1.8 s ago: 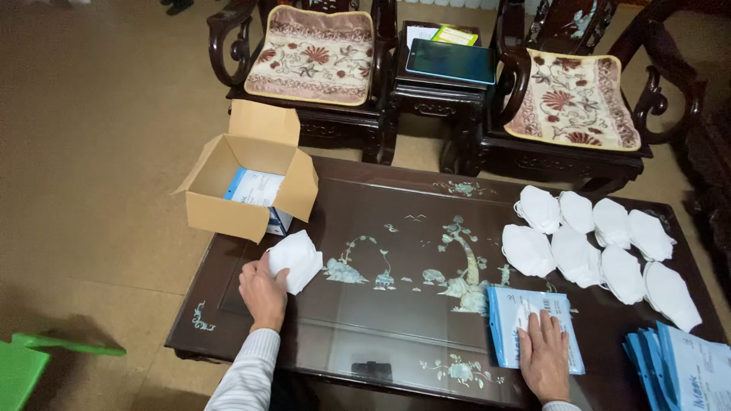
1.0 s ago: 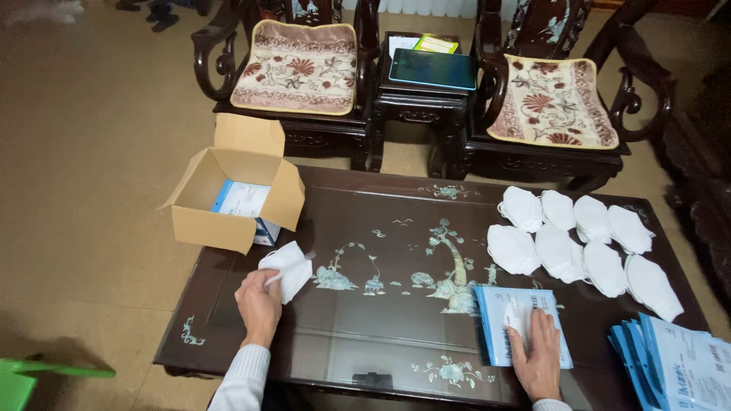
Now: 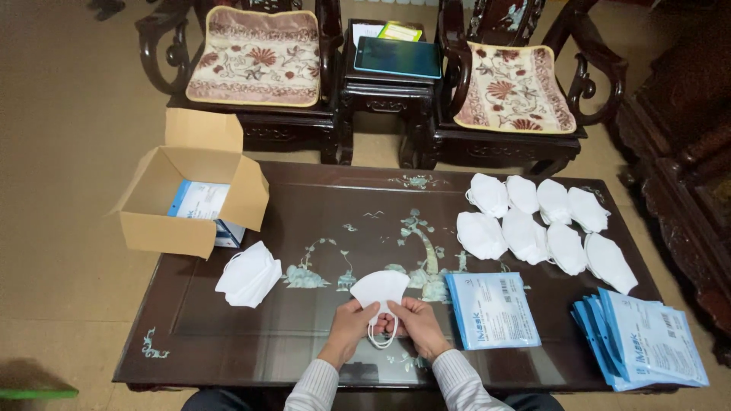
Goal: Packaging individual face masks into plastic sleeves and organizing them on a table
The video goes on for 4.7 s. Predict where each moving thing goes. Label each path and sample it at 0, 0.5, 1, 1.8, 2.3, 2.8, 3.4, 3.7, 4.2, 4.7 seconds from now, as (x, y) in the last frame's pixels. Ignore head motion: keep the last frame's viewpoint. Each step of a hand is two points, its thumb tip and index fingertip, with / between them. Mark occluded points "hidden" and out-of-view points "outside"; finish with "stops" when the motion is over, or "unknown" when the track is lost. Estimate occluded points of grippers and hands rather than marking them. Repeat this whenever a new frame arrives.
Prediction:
blue and clear plastic mask sleeve: (492, 311) (492, 311) (492, 311) (495, 307) (456, 304) (425, 310) (416, 314) stops
white folded face mask: (380, 292) (382, 301) (377, 303) (379, 307) (409, 320) (393, 319) hidden hidden hidden hidden
left hand: (380, 305)/(382, 305) (379, 310)/(381, 306) (374, 297)/(378, 296) (378, 303)/(380, 298) (406, 315)/(412, 312) (390, 317)/(381, 323) (393, 298)/(405, 297) (409, 303)/(414, 299) (401, 311)/(393, 322) (395, 313)/(393, 324)
right hand: (387, 303)/(386, 312) (392, 311)/(389, 313) (392, 302)/(395, 296) (456, 320)/(472, 310) (434, 333)/(436, 318) (405, 325)/(407, 324) (412, 316)/(423, 288) (413, 318)/(419, 289) (411, 320)/(417, 290) (408, 321)/(413, 291)

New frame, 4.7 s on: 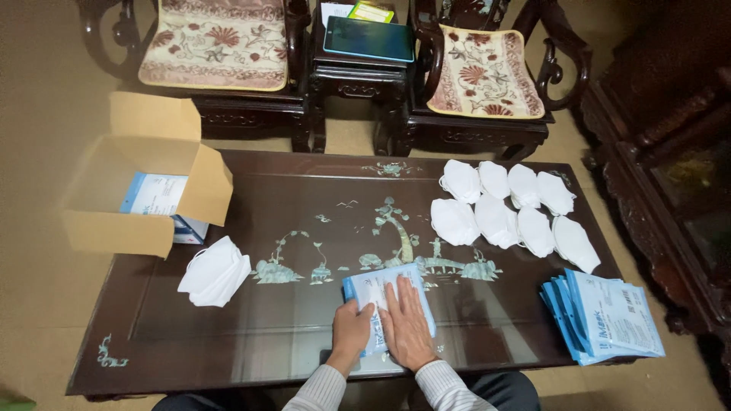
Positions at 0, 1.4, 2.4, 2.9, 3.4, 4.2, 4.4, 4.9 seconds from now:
blue and clear plastic mask sleeve: (388, 309) (484, 303) stops
white folded face mask: (212, 271) (201, 272) (354, 292) (359, 282) (359, 284) (356, 299) stops
left hand: (370, 305)/(369, 317) (193, 289)/(171, 280) (347, 301)/(343, 299) (355, 297)/(356, 298) (351, 300)/(352, 298) (352, 293)/(354, 292) stops
right hand: (383, 313)/(388, 283) (470, 305)/(478, 283) (369, 300)/(362, 298) (365, 293)/(366, 304) (366, 300)/(365, 303) (380, 296)/(382, 290) (444, 292)/(452, 280) (457, 308)/(463, 303)

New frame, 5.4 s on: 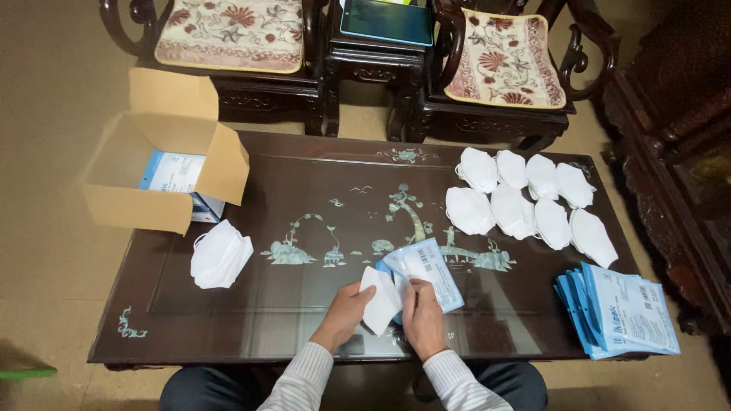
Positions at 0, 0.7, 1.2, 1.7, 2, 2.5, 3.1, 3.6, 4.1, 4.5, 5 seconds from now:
blue and clear plastic mask sleeve: (420, 280) (402, 288) (402, 288) (403, 287) (401, 288) (400, 288) (444, 286) (485, 292) stops
white folded face mask: (219, 255) (219, 255) (219, 255) (219, 255) (219, 255) (219, 255) (219, 255) (220, 250) (230, 241) (366, 270) (368, 270)
left hand: (375, 288)/(380, 295) (366, 272)/(382, 283) (387, 283)/(390, 281) (384, 286)/(388, 286) (382, 287)/(373, 299) (377, 286)/(378, 292) (325, 281)/(320, 271) (210, 265)/(188, 253) (228, 256)/(226, 250) (350, 279)/(352, 270) (348, 269)/(354, 273)
right hand: (409, 290)/(409, 290) (397, 288)/(407, 260) (397, 289)/(407, 262) (396, 289)/(405, 261) (394, 290)/(403, 261) (392, 291)/(399, 262) (430, 292)/(439, 267) (470, 292)/(481, 269) (469, 295)/(480, 272) (468, 297)/(485, 273) (376, 276)/(374, 280)

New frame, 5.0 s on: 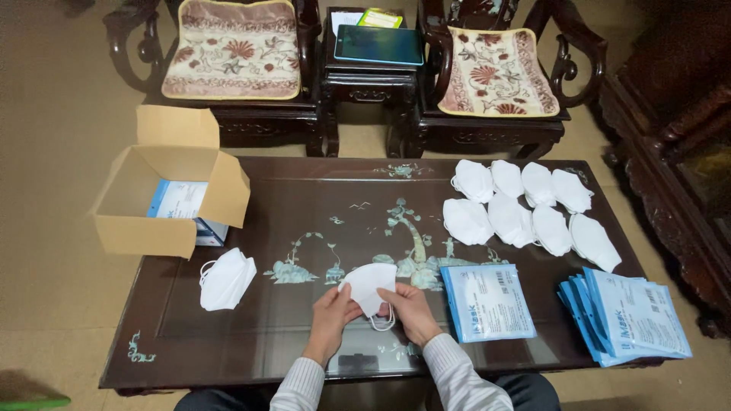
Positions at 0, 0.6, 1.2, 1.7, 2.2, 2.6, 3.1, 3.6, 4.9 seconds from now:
blue and clear plastic mask sleeve: (488, 303) (488, 303) (488, 303) (488, 303) (488, 303) (488, 304) (441, 295) (388, 304) (388, 304)
white folded face mask: (369, 285) (370, 287) (369, 288) (374, 311) (362, 296) (365, 301) (383, 306) (352, 301) hidden
left hand: (349, 286)/(355, 289) (364, 296)/(365, 298) (366, 299)/(368, 299) (362, 320)/(366, 305) (361, 292)/(365, 292) (362, 295)/(366, 291) (379, 301)/(384, 300) (356, 298)/(355, 311) (375, 297)/(377, 295)
right hand: (377, 291)/(375, 295) (376, 292)/(373, 297) (378, 298)/(376, 301) (389, 293)/(379, 295) (387, 297)/(398, 278) (445, 311)/(469, 292) (417, 309)/(421, 307) (362, 315)/(368, 315) (388, 308)/(392, 280)

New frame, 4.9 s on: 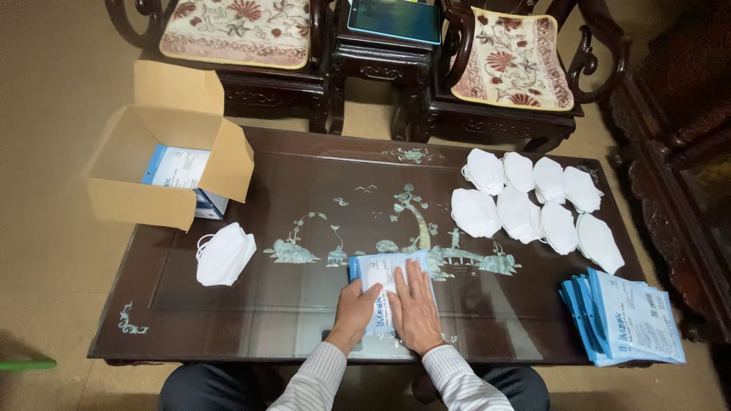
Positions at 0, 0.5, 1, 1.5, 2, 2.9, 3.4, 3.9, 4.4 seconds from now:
blue and clear plastic mask sleeve: (392, 292) (391, 293) (393, 292) (466, 291) (480, 292) stops
white folded face mask: (225, 255) (225, 255) (225, 255) (225, 255) (225, 250) (232, 247) (373, 269) stops
left hand: (379, 285)/(381, 282) (375, 286)/(375, 291) (368, 286)/(363, 299) (350, 286)/(349, 279) (222, 260)/(203, 252) (233, 259)/(226, 254) (358, 281)/(361, 273) (355, 274)/(361, 274) (367, 284)/(370, 284)
right hand: (392, 296)/(397, 268) (387, 298)/(395, 269) (382, 295)/(395, 267) (461, 299)/(463, 275) (469, 292)/(479, 271) (469, 295)/(479, 273) (468, 297)/(479, 275) (379, 282)/(377, 287) (375, 279)/(375, 288)

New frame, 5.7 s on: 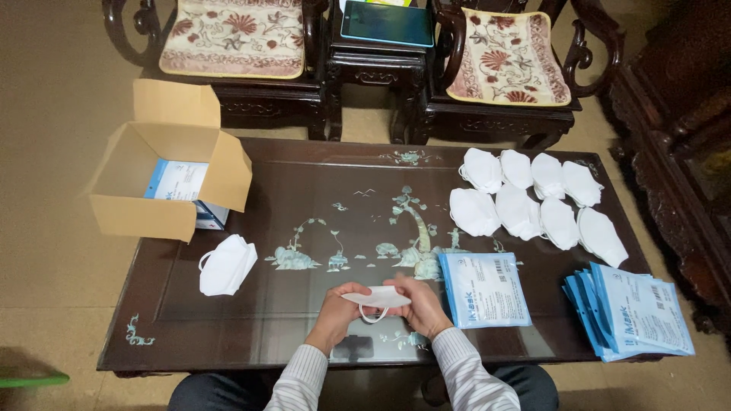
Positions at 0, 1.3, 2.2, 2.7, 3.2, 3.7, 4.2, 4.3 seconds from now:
blue and clear plastic mask sleeve: (484, 290) (446, 288) (399, 290) (402, 293) (400, 294) (401, 294) (450, 287) (469, 287)
white folded face mask: (377, 298) (392, 298) (366, 295) hidden hidden hidden hidden hidden
left hand: (365, 301)/(369, 296) (388, 294)/(394, 293) (351, 269)/(381, 280) (390, 284)/(395, 282) (385, 288)/(387, 288) (385, 288)/(376, 298) (358, 286)/(357, 279) (357, 288)/(355, 279)
right hand: (391, 280)/(383, 284) (421, 296)/(428, 296) (401, 294)/(415, 264) (400, 296)/(411, 266) (397, 298)/(408, 266) (394, 298)/(404, 267) (441, 291)/(449, 267) (461, 291)/(466, 269)

